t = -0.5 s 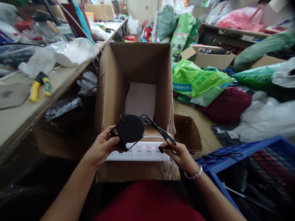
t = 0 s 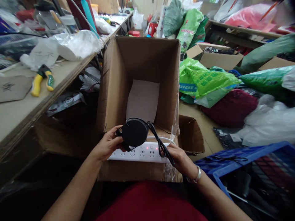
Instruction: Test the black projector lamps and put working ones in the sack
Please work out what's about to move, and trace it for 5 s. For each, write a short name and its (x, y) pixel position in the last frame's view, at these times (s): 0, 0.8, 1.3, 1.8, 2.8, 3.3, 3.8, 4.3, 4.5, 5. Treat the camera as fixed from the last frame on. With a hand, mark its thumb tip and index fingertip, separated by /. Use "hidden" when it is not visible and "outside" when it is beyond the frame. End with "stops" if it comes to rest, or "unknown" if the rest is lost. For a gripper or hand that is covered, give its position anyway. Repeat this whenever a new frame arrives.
black projector lamp with cord: (135, 133) (139, 125) (139, 127) (148, 127) (179, 139) (217, 164) (224, 172) (222, 173) (223, 173) (224, 174)
small mallet with yellow tip: (239, 198) (239, 198) (239, 198) (239, 198) (239, 198) (239, 198) (230, 193) (257, 196) (280, 201) outside
left hand: (127, 137)/(125, 129) (129, 120)/(129, 117) (129, 123)/(129, 120) (134, 126)/(133, 124) (190, 159)/(182, 149) (211, 173)/(204, 151) (221, 181)/(214, 161) (216, 179)/(214, 163) stops

